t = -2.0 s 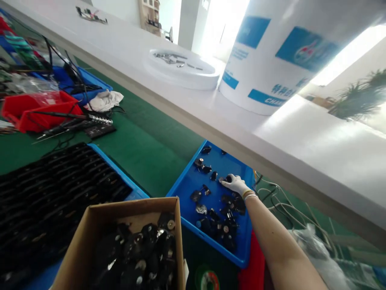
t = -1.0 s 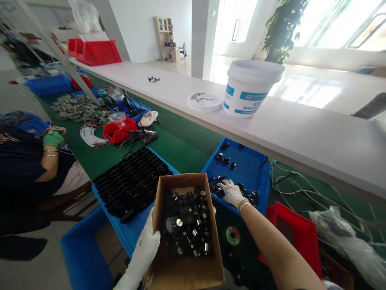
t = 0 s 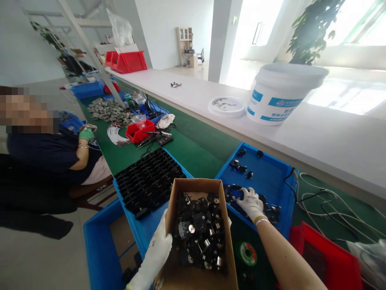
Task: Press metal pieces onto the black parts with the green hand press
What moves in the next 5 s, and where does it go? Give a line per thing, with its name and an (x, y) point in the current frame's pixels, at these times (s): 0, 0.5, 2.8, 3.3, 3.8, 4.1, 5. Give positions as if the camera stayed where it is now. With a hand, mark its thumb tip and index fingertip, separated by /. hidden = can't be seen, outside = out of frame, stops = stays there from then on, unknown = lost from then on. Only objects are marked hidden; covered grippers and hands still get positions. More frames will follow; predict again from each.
cardboard box of black parts: (199, 234) (199, 228) hidden hidden (198, 220) (199, 231) (197, 226)
handful of black parts: (241, 194) (250, 194) hidden hidden hidden hidden hidden
handful of black parts: hidden hidden hidden (232, 179) (238, 189) (232, 191) hidden

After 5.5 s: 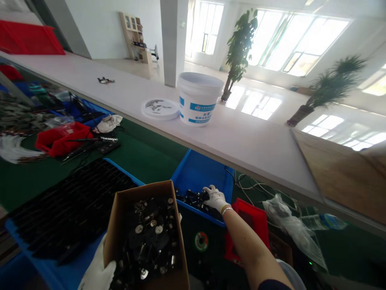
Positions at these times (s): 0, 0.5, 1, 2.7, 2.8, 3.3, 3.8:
cardboard box of black parts: (147, 238) (148, 240) (149, 246) (147, 242) (147, 239) (148, 239) (149, 242)
right hand: (205, 202)/(205, 189) (206, 196)/(209, 187) (204, 194)/(208, 189) (185, 196)/(183, 189) (193, 197)/(198, 183) (182, 200)/(187, 187) (186, 203)/(188, 195)

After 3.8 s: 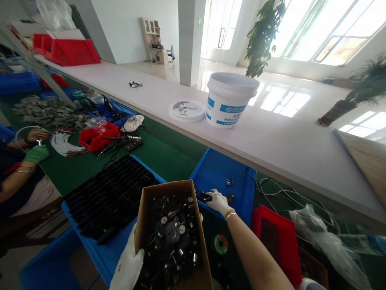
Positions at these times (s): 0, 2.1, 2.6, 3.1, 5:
cardboard box of black parts: (172, 236) (173, 210) (174, 218) (172, 241) (170, 235)
left hand: (141, 243)/(136, 224) (143, 251)/(136, 228) (145, 252)/(138, 227) (142, 248)/(139, 220) (146, 238)/(139, 220)

